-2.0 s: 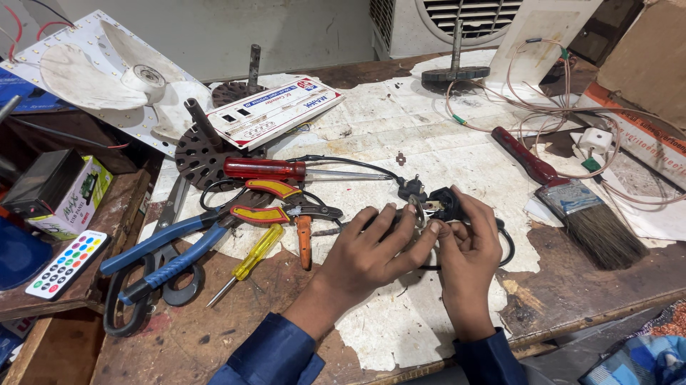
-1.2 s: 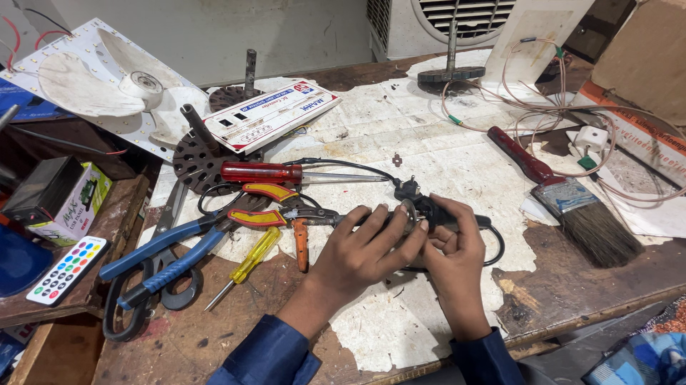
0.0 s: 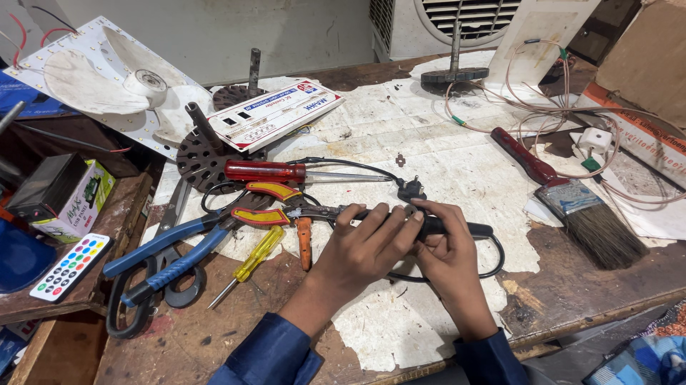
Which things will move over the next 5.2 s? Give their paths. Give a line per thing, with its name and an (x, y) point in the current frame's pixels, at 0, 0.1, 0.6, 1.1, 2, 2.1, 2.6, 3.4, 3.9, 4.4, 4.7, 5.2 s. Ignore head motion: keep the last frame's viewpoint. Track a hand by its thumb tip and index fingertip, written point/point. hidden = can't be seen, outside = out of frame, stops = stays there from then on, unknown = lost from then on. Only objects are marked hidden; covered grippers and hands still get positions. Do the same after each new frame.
soldering iron with black handle: (422, 222) (423, 223) (422, 220) (429, 222) (437, 219) (443, 221) (447, 223) (443, 220) (441, 220) (441, 219) (438, 216) (435, 213)
left hand: (410, 244)/(416, 216) (408, 243)/(417, 219) (405, 243)/(421, 226) (374, 212)/(320, 170) (417, 233)/(371, 181) (423, 237)/(380, 188) (442, 254)/(407, 218) (447, 251)/(418, 225) (444, 246)/(412, 217) (446, 247)/(417, 219) (441, 241)/(412, 220) (435, 235)/(405, 206)
right hand: (412, 245)/(416, 207) (404, 238)/(414, 199) (421, 240)/(413, 205) (419, 229)/(437, 203) (424, 238)/(449, 198) (429, 239)/(454, 194) (477, 217)/(464, 193) (473, 218)/(452, 193) (467, 222)/(453, 198) (453, 234)/(447, 195) (465, 233)/(450, 195) (447, 232)/(443, 180)

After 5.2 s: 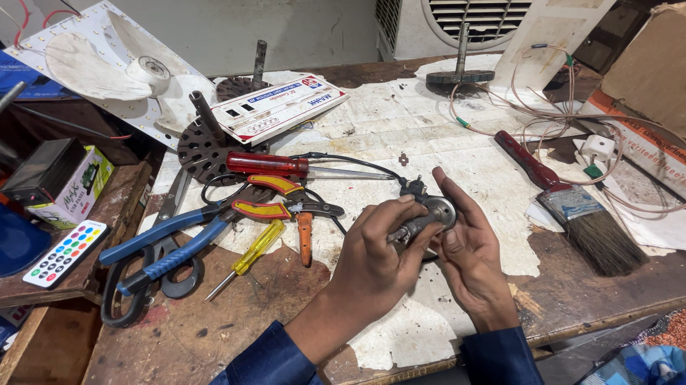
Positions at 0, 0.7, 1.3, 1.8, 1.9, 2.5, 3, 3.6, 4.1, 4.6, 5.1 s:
soldering iron with black handle: (435, 214) (422, 213) (421, 215) (432, 215) (431, 216) (459, 213) (427, 207) (420, 209) (475, 228) (454, 222) (455, 220)
left hand: (434, 236)/(406, 206) (417, 225)/(385, 190) (414, 229)/(382, 200) (416, 223)/(367, 167) (415, 216)/(357, 151) (456, 197)/(391, 116) (409, 198)/(370, 140) (406, 197)/(386, 139) (467, 234)/(478, 167) (449, 237)/(403, 145) (456, 234)/(410, 150)
right hand: (447, 234)/(444, 182) (412, 238)/(434, 180) (417, 236)/(431, 191) (436, 230)/(451, 204) (428, 231)/(451, 211) (462, 220)/(464, 211) (437, 222)/(437, 210) (422, 220)/(425, 210) (449, 235)/(451, 226) (435, 235)/(452, 209) (436, 234)/(453, 212)

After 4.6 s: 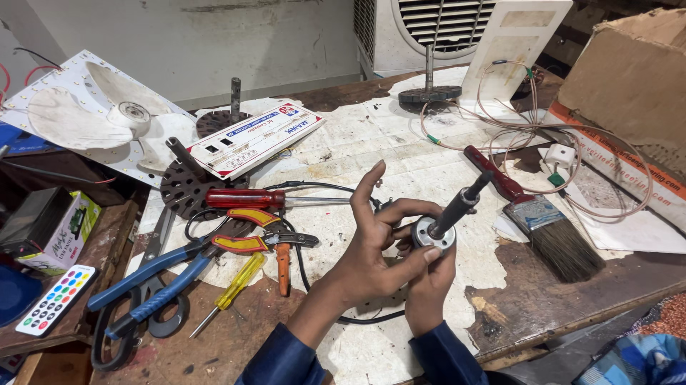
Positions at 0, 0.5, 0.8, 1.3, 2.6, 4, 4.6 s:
soldering iron with black handle: (435, 233) (436, 231) (436, 232) (434, 233) (421, 259) (427, 258) (428, 253)
left hand: (428, 250)/(379, 164) (434, 247)/(385, 169) (435, 251)/(388, 173) (431, 252)/(387, 179) (427, 269)/(374, 193) (434, 281)/(405, 211) (435, 277)/(421, 222)
right hand: (420, 245)/(435, 219) (421, 244)/(437, 221) (422, 245)/(440, 221) (418, 247)/(436, 223) (408, 284)/(411, 274) (410, 272)/(411, 262) (411, 270)/(412, 259)

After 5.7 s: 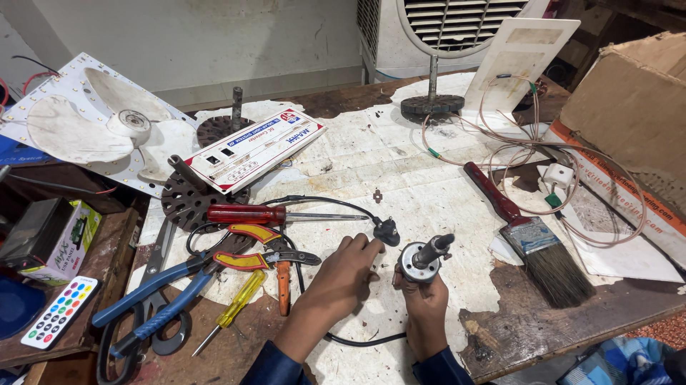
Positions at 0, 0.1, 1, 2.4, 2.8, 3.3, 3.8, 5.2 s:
left hand: (362, 279)/(378, 250) (361, 276)/(375, 251) (396, 262)/(393, 230) (407, 269)/(403, 223) (404, 267)/(410, 230) (404, 269)/(400, 227) (400, 271)/(402, 227) (420, 283)/(401, 207)

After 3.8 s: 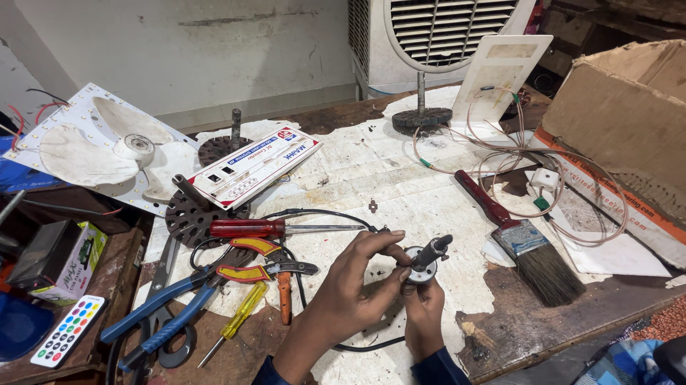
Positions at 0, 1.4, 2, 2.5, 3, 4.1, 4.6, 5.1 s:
left hand: (399, 278)/(398, 235) (419, 290)/(397, 216) (423, 284)/(389, 220) (424, 283)/(386, 222) (425, 277)/(385, 214) (414, 269)/(406, 248) (413, 267)/(409, 262) (411, 269)/(405, 263)
right hand: (408, 280)/(404, 268) (402, 287)/(403, 277) (401, 286)/(404, 288) (400, 283)/(399, 283) (431, 279)/(405, 279) (435, 278)/(409, 264) (432, 274)/(404, 262) (438, 276)/(412, 261)

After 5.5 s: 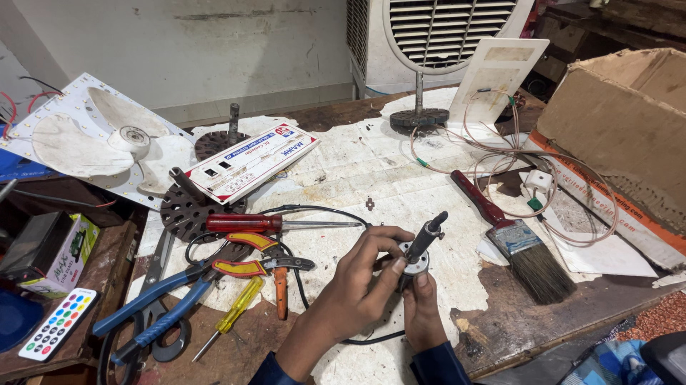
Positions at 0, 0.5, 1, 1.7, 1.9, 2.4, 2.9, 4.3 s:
soldering iron with black handle: (413, 257) (417, 256) (418, 257) (392, 268) (398, 267) (395, 270) (392, 274) (378, 285)
left hand: (402, 265)/(400, 257) (404, 268)/(405, 255) (408, 269)/(406, 262) (375, 233)/(377, 224) (378, 268)/(387, 253) (374, 285)/(390, 263) (360, 278)/(383, 256) (363, 272)/(365, 264)
right hand: (424, 276)/(396, 262) (432, 274)/(405, 258) (432, 274)/(404, 262) (404, 283)/(385, 270) (413, 285)/(391, 276) (409, 284)/(390, 274) (404, 287)/(383, 271) (383, 303)/(374, 285)

